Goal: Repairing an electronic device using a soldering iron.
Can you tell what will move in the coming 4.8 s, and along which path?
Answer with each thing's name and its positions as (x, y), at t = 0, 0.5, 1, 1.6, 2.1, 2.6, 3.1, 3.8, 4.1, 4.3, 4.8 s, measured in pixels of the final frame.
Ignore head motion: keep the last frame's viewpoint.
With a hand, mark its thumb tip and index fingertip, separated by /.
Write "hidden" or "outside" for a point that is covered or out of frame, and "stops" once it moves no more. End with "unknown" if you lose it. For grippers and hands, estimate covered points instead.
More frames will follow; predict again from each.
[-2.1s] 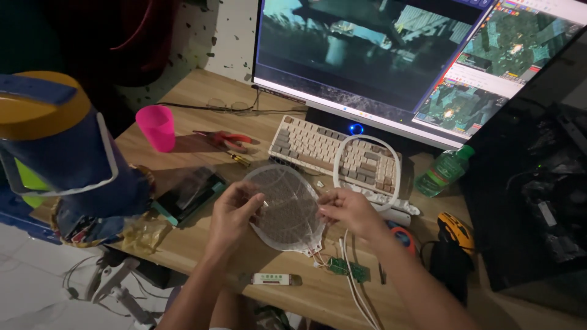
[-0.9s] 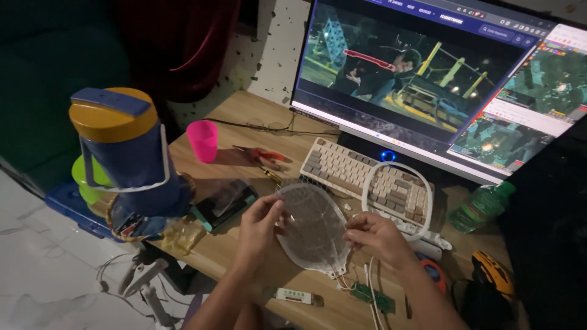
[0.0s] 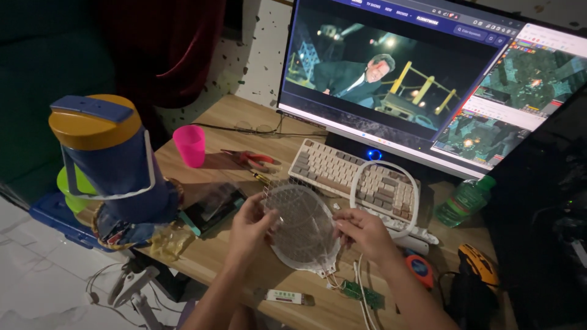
left hand: (273, 209)/(269, 195) (277, 213)/(268, 195) (278, 216)/(271, 198) (280, 217)/(272, 199) (279, 216)/(272, 198) (282, 218)/(282, 205) (281, 215)/(285, 202) (283, 220)/(285, 205) (282, 220)/(283, 206) (282, 220)/(282, 208) (284, 224)/(284, 219)
right hand: (341, 224)/(335, 220) (341, 219)/(334, 215) (333, 179)/(329, 181) (331, 171)/(330, 177) (329, 182)/(325, 188) (327, 194)/(322, 194) (325, 204)/(327, 203) (328, 214)/(327, 211) (327, 215)/(327, 213) (332, 212)/(332, 210) (336, 219)/(336, 211)

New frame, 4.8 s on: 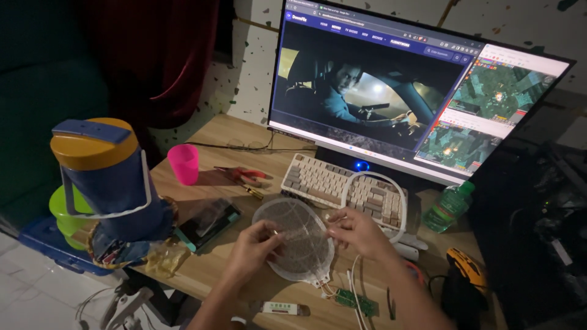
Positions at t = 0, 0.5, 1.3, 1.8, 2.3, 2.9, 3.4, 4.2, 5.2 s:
left hand: (281, 237)/(280, 232) (285, 242)/(285, 242) (277, 230)/(278, 232) (281, 237)/(280, 235) (282, 238)/(286, 240) (283, 238)/(286, 230) (285, 239)/(291, 226) (280, 233)/(285, 225) (273, 235)/(259, 214)
right hand: (331, 230)/(330, 222) (334, 228)/(332, 220) (333, 231)/(331, 223) (334, 220)/(333, 226) (337, 211)/(331, 215) (334, 212)/(329, 215) (340, 206)/(331, 207) (329, 229)/(328, 213) (321, 234)/(323, 215)

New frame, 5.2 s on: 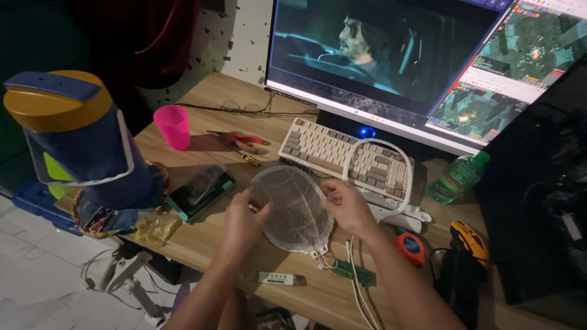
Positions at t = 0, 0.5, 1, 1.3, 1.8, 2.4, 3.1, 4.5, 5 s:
left hand: (271, 205)/(255, 183) (273, 206)/(255, 185) (271, 207)/(253, 188) (271, 207)/(255, 191) (266, 206)/(255, 190) (256, 209)/(248, 187) (256, 205)/(247, 188) (273, 213)/(255, 186) (275, 212)/(256, 187)
right hand: (322, 205)/(325, 184) (318, 207)/(319, 186) (315, 212)/(318, 188) (316, 212)/(320, 190) (312, 213)/(319, 190) (311, 219)/(320, 187) (309, 218)/(317, 190) stops

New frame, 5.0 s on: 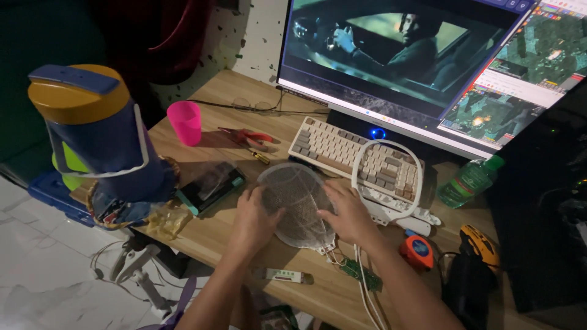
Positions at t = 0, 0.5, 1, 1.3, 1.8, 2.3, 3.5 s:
white plastic swatter frame: (387, 180) (387, 180) (387, 180) (387, 180) (387, 180) (387, 180) (373, 173)
right hand: (318, 214)/(325, 184) (317, 211)/(326, 185) (318, 213)/(327, 187) (318, 212)/(326, 187) (320, 209)/(328, 186) (360, 190)/(367, 173) (399, 192)/(412, 181)

